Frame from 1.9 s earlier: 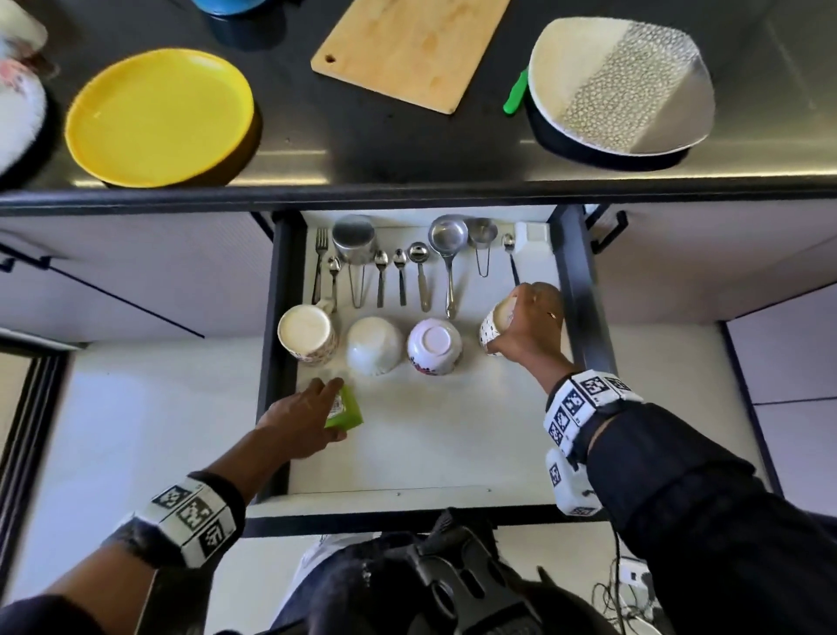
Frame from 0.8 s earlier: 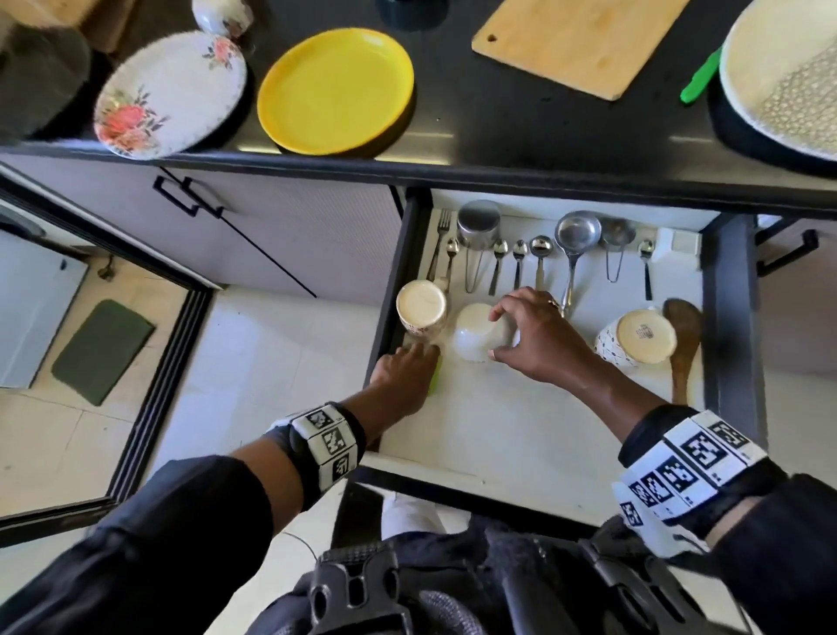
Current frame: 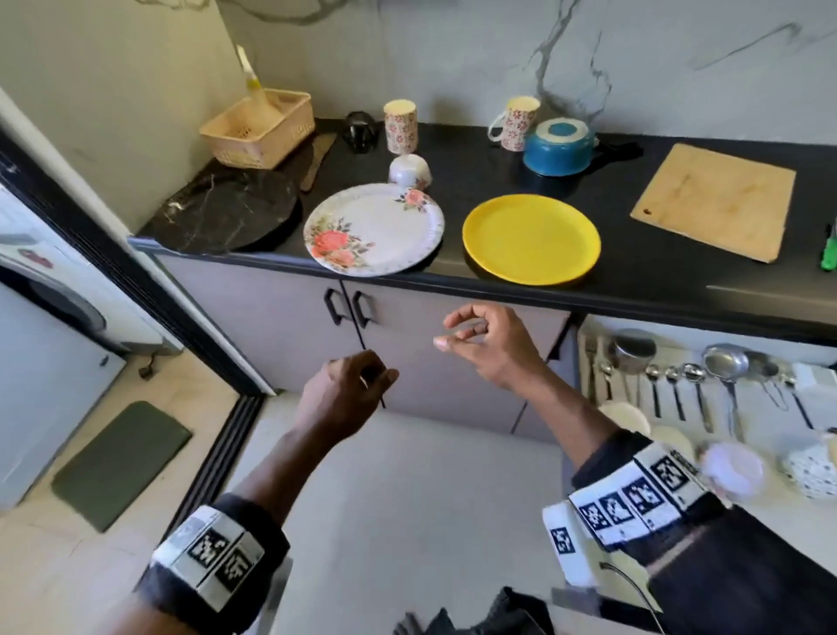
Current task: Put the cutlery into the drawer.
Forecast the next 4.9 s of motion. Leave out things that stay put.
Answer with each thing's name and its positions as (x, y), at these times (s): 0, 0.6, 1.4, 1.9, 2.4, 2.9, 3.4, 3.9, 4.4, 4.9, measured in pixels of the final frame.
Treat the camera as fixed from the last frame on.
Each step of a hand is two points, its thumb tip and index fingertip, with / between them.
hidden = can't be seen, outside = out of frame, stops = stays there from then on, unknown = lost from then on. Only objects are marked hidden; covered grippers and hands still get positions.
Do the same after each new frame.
red flower-patterned mug: (400, 126) (400, 126) (398, 120) (401, 124) (354, 89) (304, 117) (422, 345) (615, 513) (726, 488) (724, 513)
small white floral bowl: (409, 172) (409, 172) (411, 167) (412, 170) (408, 162) (408, 163) (519, 472) outside (805, 551) (782, 537)
left hand: (397, 371)/(380, 383) (329, 202)/(318, 207) (400, 113)/(382, 95) (410, 129)/(397, 103) (368, 105)/(341, 70) (316, 154)/(308, 102) (402, 388)/(447, 324) (608, 561)/(623, 463) (724, 534)/(719, 450) (669, 516)/(739, 510)
right hand: (436, 340)/(449, 329) (386, 173)/(401, 167) (394, 179)/(413, 154) (395, 183)/(415, 155) (390, 172)/(410, 148) (382, 183)/(416, 144) (469, 457)/(559, 452) outside (792, 593)/(786, 503) (825, 580)/(745, 512)

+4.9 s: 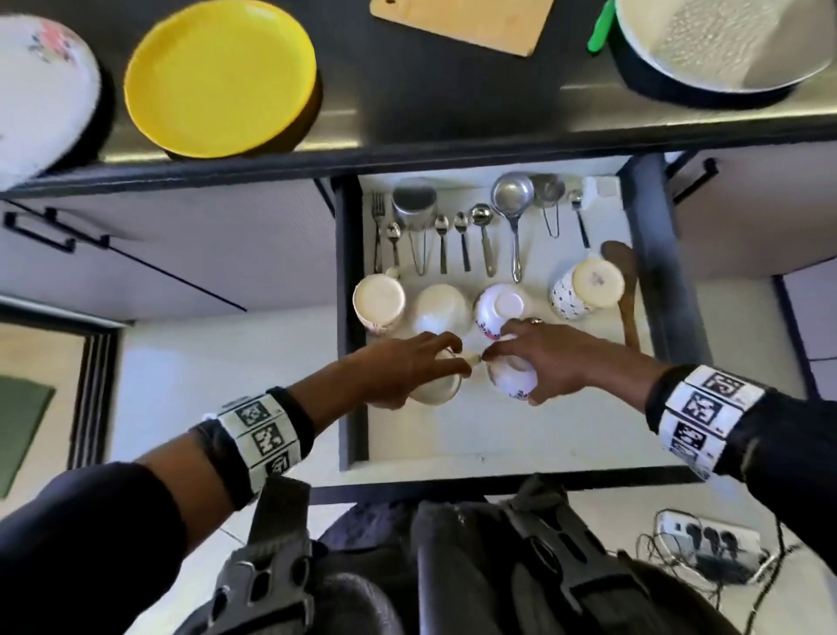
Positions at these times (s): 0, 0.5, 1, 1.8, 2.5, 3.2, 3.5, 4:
small white floral bowl: (513, 372) (511, 380) (494, 375) hidden hidden hidden hidden hidden
left hand: (403, 387)/(465, 364) (415, 393)/(460, 351) (429, 409)/(464, 346) (63, 327)/(68, 351) outside outside outside outside
right hand: (532, 404)/(485, 357) (538, 408)/(493, 355) (512, 404)/(491, 347) (196, 308)/(202, 288) outside outside outside outside

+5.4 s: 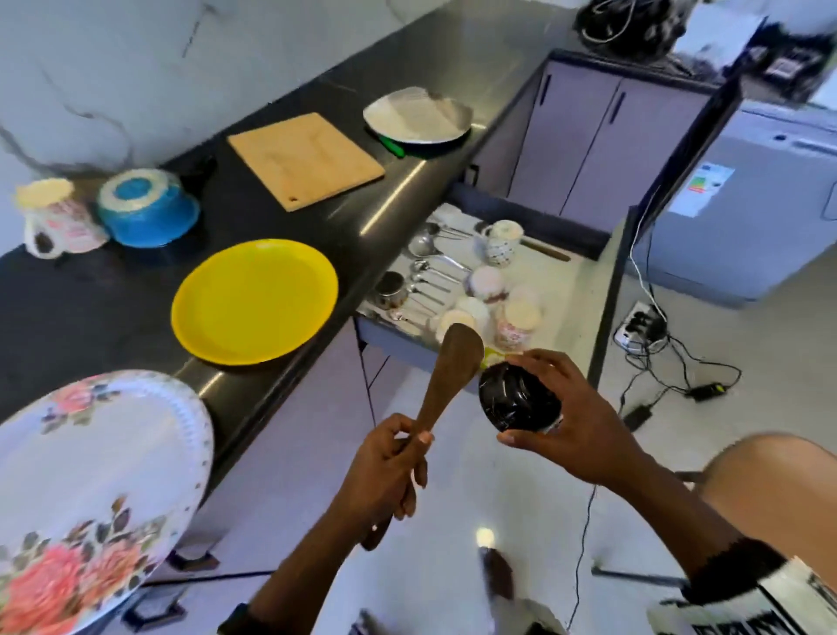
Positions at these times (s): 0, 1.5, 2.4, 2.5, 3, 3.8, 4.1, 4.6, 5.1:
wooden spatula: (428, 416) (513, 299) (532, 216) (542, 197) (536, 212) (519, 228) (523, 225) (523, 225) hidden
small black cup: (518, 397) (547, 275) (563, 226) (563, 226) (544, 257) (532, 276) (524, 278) stops
left hand: (434, 429)/(431, 443) (515, 307)/(516, 310) (543, 222)/(536, 229) (552, 207)/(544, 211) (559, 234)/(535, 232) (549, 241)/(528, 242) (519, 221)/(504, 217) (446, 192)/(426, 182) (434, 198)/(411, 186)
right hand: (511, 443)/(517, 360) (569, 276)/(523, 266) (551, 222)/(532, 226) (546, 201)/(535, 208) (533, 218)/(539, 216) (520, 226)/(513, 226) (503, 194)/(502, 193) (462, 171)/(450, 160) (444, 173)/(440, 167)

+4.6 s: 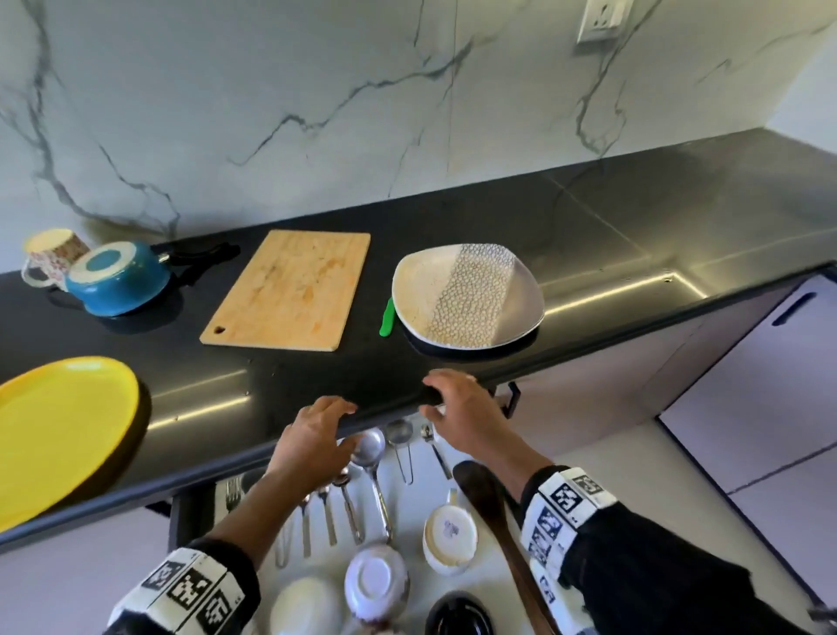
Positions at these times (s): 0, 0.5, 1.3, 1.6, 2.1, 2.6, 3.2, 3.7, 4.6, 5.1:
red flower-patterned mug: (55, 258) (55, 258) (55, 258) (55, 258) (55, 258) (44, 256) outside outside outside outside
left hand: (357, 436)/(352, 401) (339, 431)/(337, 392) outside outside outside outside outside outside outside outside
right hand: (422, 411)/(426, 383) (382, 403)/(397, 387) outside outside outside (26, 273)/(38, 232) outside outside outside outside

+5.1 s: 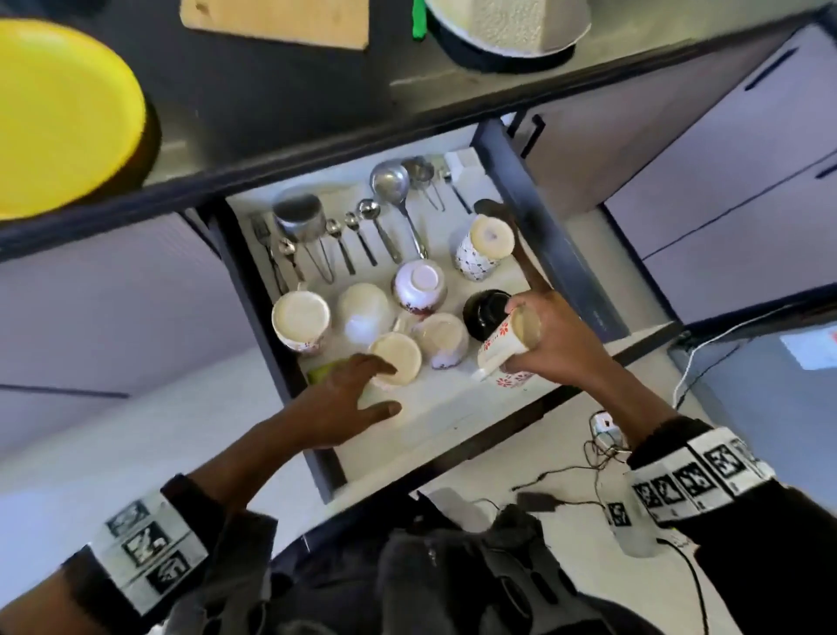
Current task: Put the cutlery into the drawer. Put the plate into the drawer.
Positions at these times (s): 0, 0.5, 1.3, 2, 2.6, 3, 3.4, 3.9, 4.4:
red flower-patterned mug: (509, 346) (502, 370) (513, 369) (534, 372) (534, 372) (534, 372) hidden hidden hidden
cutlery drawer: (425, 301) (425, 301) (425, 301) (444, 300) (417, 249) (390, 215) (382, 196) (378, 184) (378, 184)
deep drawer with black handle: hidden hidden hidden hidden hidden hidden (415, 188) (415, 188) (373, 231)
left hand: (401, 406)/(395, 368) (423, 418)/(402, 372) (439, 433)/(408, 390) (517, 443)/(429, 408) (469, 377)/(391, 337) (393, 277)/(338, 222) (351, 209)/(328, 107) (309, 173)/(326, 103) (307, 149)/(329, 109)
right hand: (504, 373)/(507, 311) (500, 383)/(502, 321) (495, 363)/(503, 325) (580, 358)/(569, 331) (541, 292)/(535, 253) (485, 207)/(488, 119) (462, 129)/(470, 100) (459, 153)/(467, 109) (389, 261)/(380, 232)

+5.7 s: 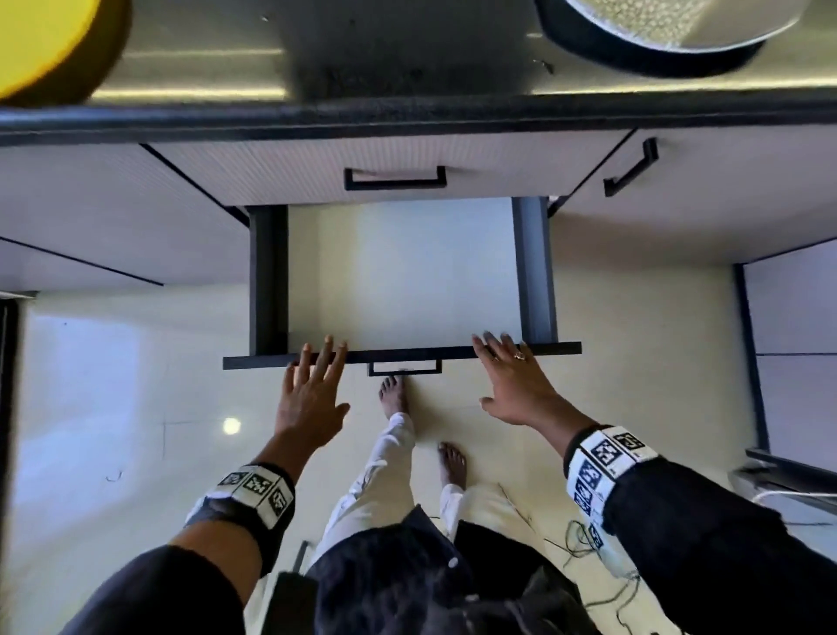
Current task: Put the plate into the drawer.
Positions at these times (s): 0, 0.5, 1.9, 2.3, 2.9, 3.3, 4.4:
deep drawer with black handle: (403, 281) (405, 319) (426, 295) stops
squarish pebble-patterned plate: (680, 20) (680, 20) (680, 20) outside outside (376, 277) (351, 288)
left hand: (354, 404)/(339, 342) (376, 495)/(344, 426) (462, 138)/(466, 58) (485, 117)/(488, 50) (535, 28)/(458, 32) (251, 272)/(251, 268) (317, 311)/(288, 322)
right hand: (479, 396)/(474, 340) (499, 465)/(477, 414) (633, 99)/(641, 122) (690, 5)/(668, 61) (732, 90)/(752, 54) (487, 270)/(499, 247) (406, 271)/(406, 254)

